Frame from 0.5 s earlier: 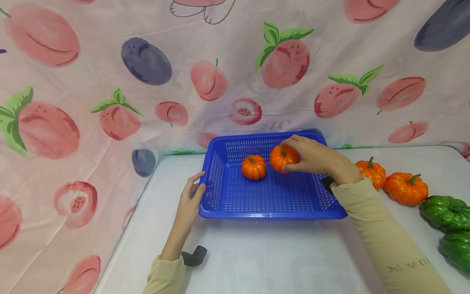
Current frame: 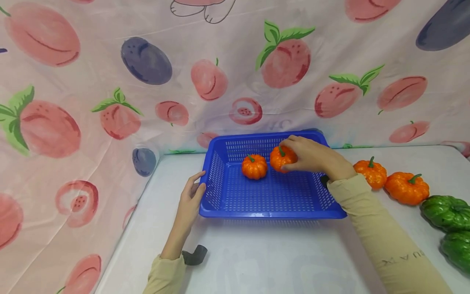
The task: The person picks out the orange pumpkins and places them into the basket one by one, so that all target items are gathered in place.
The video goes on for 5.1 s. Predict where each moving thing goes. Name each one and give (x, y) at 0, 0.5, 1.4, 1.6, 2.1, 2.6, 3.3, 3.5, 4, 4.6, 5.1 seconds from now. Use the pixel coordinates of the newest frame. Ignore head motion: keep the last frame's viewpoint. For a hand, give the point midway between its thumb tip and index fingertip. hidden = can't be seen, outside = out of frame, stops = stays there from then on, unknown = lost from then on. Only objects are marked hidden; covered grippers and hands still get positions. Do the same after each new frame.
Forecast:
right hand: (281, 158) (280, 158) (276, 159) (276, 160) (276, 162) (277, 160) (278, 158) (279, 158) (283, 156) (288, 157) (297, 159)

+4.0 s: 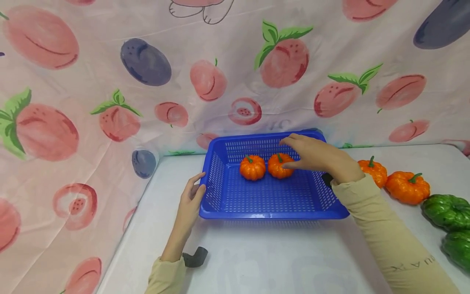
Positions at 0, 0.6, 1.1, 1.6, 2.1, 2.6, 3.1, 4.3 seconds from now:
right hand: (283, 156) (288, 157) (297, 159) (305, 161) (314, 163) (321, 165) (325, 166) (337, 164)

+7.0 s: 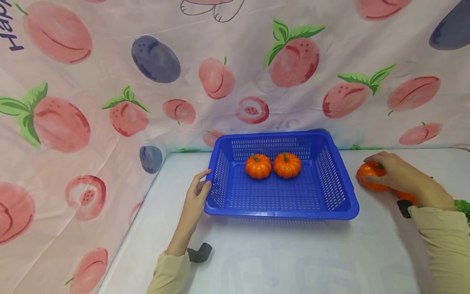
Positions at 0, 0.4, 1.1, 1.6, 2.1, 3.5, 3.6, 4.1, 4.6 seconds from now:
small orange pumpkin: (374, 176) (374, 177) (371, 175) (366, 171) (363, 164) (344, 154) (341, 154) (328, 153) (314, 155)
right hand: (365, 171) (366, 171) (362, 170) (358, 167) (356, 163) (336, 155) (333, 155) (320, 156) (307, 157)

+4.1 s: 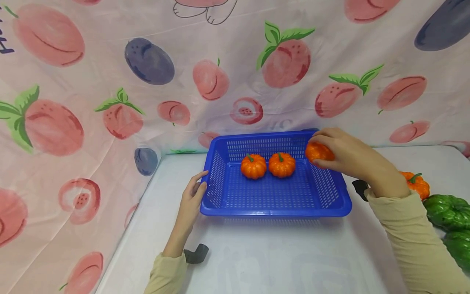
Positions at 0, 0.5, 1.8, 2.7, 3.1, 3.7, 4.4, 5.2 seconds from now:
small orange pumpkin: (320, 152) (307, 154) (283, 165) (277, 178) (273, 183) (269, 187) stops
right hand: (313, 155) (300, 156) (279, 167) (269, 179) (263, 183) (258, 187) stops

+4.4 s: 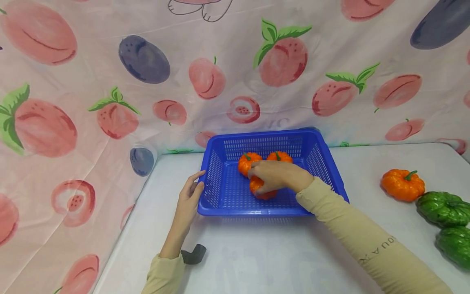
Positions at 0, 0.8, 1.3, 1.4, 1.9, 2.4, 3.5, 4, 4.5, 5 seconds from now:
right hand: (253, 187) (255, 187) (258, 182) (260, 181) (266, 178) (275, 175) (295, 172) (303, 173) (313, 172) (321, 171)

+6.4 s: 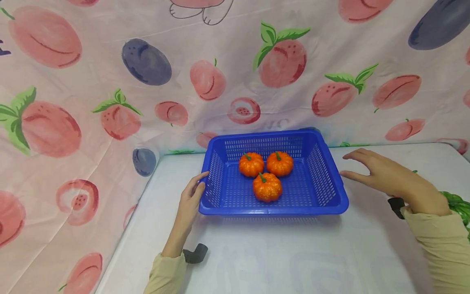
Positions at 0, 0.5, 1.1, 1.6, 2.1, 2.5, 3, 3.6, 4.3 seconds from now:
small orange pumpkin: (402, 186) (402, 186) (402, 186) (402, 186) (402, 186) (402, 186) (402, 186) (398, 184) (378, 173)
right hand: (342, 167) (352, 171) (363, 173) (370, 176) (377, 180) (381, 182) (383, 183) (385, 183) (367, 173)

